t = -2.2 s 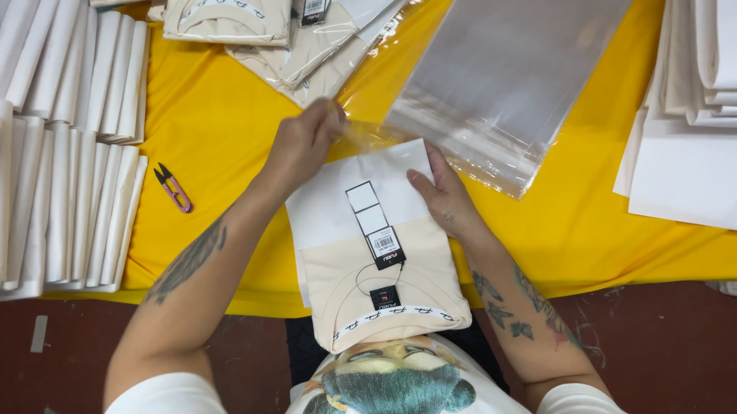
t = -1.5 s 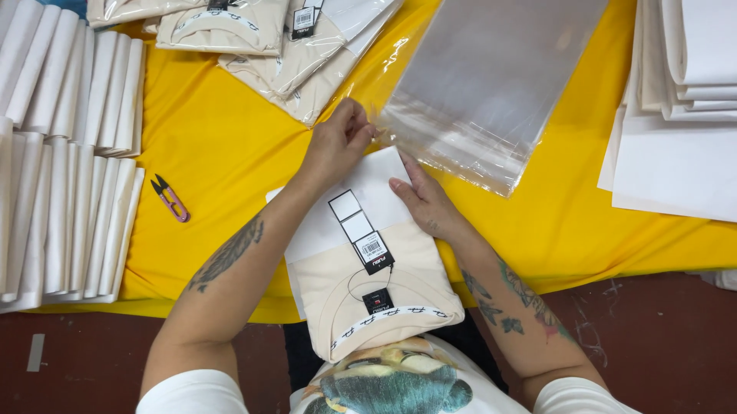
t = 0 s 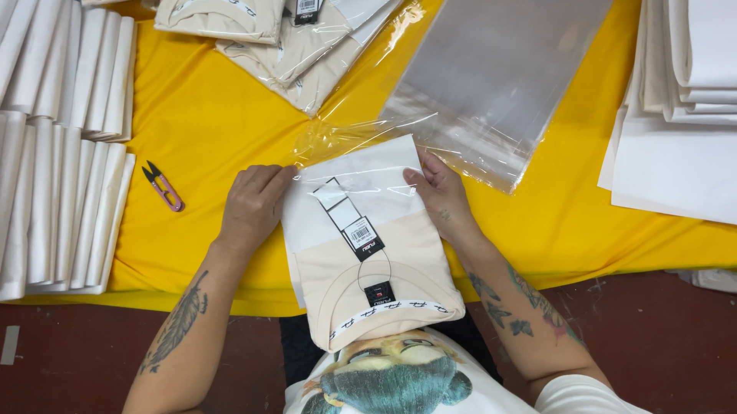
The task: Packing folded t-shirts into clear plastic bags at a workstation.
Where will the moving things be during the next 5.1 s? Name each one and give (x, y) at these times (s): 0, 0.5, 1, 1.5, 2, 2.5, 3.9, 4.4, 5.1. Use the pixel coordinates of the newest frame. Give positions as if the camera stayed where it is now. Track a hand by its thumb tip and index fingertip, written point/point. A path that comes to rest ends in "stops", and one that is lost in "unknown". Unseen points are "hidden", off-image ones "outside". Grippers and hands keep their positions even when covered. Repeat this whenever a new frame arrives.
folded cream t-shirt with white paper and tags: (368, 241) (364, 241) (363, 239) (363, 241) (362, 238) (361, 238) (338, 240) stops
clear plastic bag: (363, 109) (349, 134) (344, 161) (348, 170) (345, 171) (349, 176) (320, 169) (317, 178) (326, 201)
left hand: (284, 178)/(294, 169) (271, 210)/(274, 208) (286, 231)/(289, 230) (302, 239)/(299, 235) (297, 246)/(299, 250) (288, 299)/(280, 280) (255, 229)/(260, 226) (273, 261)/(279, 260) (278, 290)/(285, 287)
right hand: (402, 170)/(412, 146) (407, 172)/(417, 146) (419, 195)/(438, 180) (428, 198)/(440, 179) (418, 200)/(434, 173) (427, 239)/(434, 239) (374, 211)/(375, 197) (388, 213)/(390, 199) (413, 245)/(418, 242)

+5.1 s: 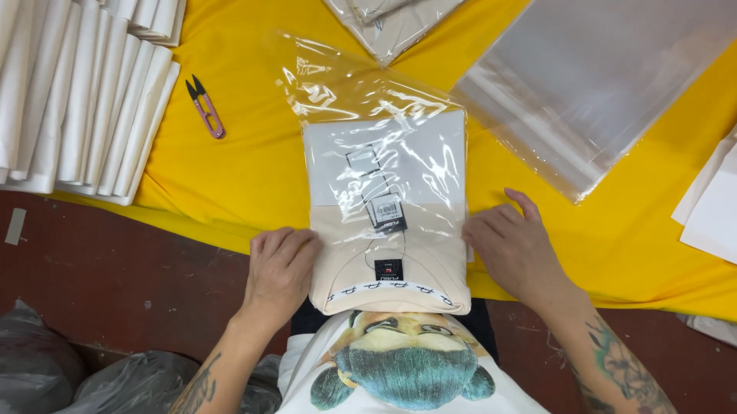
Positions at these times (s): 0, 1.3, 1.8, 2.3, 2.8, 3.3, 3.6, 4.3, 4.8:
folded cream t-shirt with white paper and tags: (387, 213) (413, 154) (415, 147) (438, 145) (420, 136) (401, 75) (411, 95) (433, 121) (447, 97)
clear plastic bag: (382, 167) (413, 154) (412, 155) (430, 160) (409, 158) (391, 107) (403, 118) (427, 146) (435, 124)
left hand: (314, 249)/(320, 246) (370, 251)/(375, 229) (376, 239)/(382, 236) (389, 213)/(393, 192) (339, 168)/(387, 144) (407, 185)/(452, 159) (428, 202)/(464, 186) (366, 237)/(371, 223) (362, 215)/(368, 205)
right hand: (462, 235)/(467, 233) (383, 244)/(373, 221) (371, 260)/(370, 250) (340, 285)/(335, 280) (337, 307)/(344, 320) (350, 320)/(354, 320) (409, 275)/(419, 257) (428, 196)/(438, 168) (397, 172)/(400, 119)

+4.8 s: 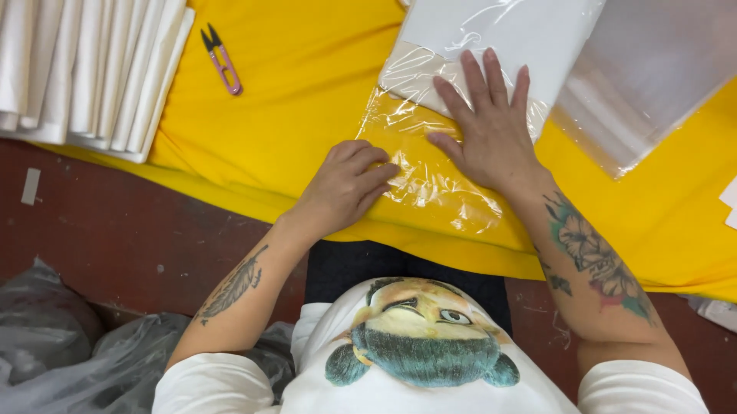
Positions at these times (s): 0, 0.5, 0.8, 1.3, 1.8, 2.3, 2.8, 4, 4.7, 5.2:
folded cream t-shirt with white paper and tags: (489, 52) (493, 47) (494, 49) (495, 51) (498, 51) (499, 96) (496, 95) (500, 121) (493, 126) (495, 125)
clear plastic bag: (474, 83) (478, 78) (479, 79) (480, 79) (479, 82) (492, 120) (489, 117) (494, 140) (487, 144) (493, 129)
left hand: (387, 181)/(394, 171) (399, 183)/(404, 173) (409, 177)/(403, 181) (320, 264)/(315, 271) (330, 217)/(340, 198) (442, 134)/(437, 127) (491, 53)/(505, 17) (530, 155)/(546, 137) (395, 237)/(411, 234) (381, 185)/(386, 183)
right hand: (426, 136)/(434, 77) (424, 150)/(435, 75) (424, 150)/(436, 75) (426, 147)/(435, 75) (542, 176)/(521, 150) (529, 236)/(541, 217) (526, 241)/(527, 213) (524, 248)/(523, 226) (523, 273)/(515, 251) (578, 213)/(557, 215)

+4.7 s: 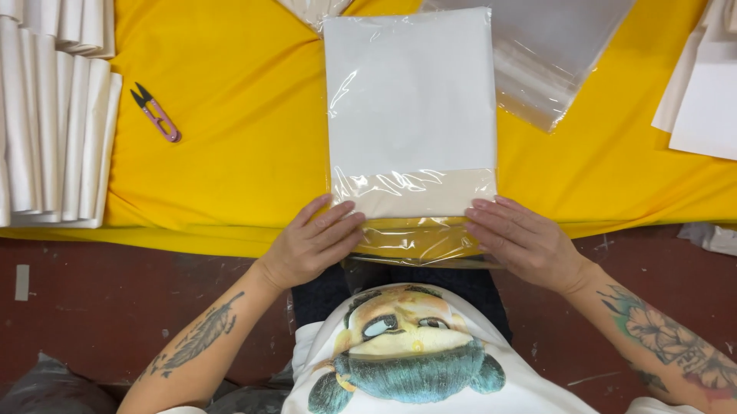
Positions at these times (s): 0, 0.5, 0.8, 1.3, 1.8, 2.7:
folded cream t-shirt with white paper and tags: (411, 115) (413, 114) (417, 106) (416, 102) (444, 84) (450, 63)
clear plastic bag: (411, 133) (413, 118) (417, 109) (416, 102) (444, 84) (450, 63)
left hand: (351, 241)/(365, 235) (325, 195)/(330, 192) (316, 179)/(326, 182) (344, 195)/(341, 202) (457, 187)/(460, 148) (425, 141)/(422, 98)
right hand: (478, 246)/(464, 227) (511, 176)/(498, 183) (521, 170)/(507, 179) (512, 138)/(498, 150) (515, 130)/(511, 143) (455, 139)/(465, 91)

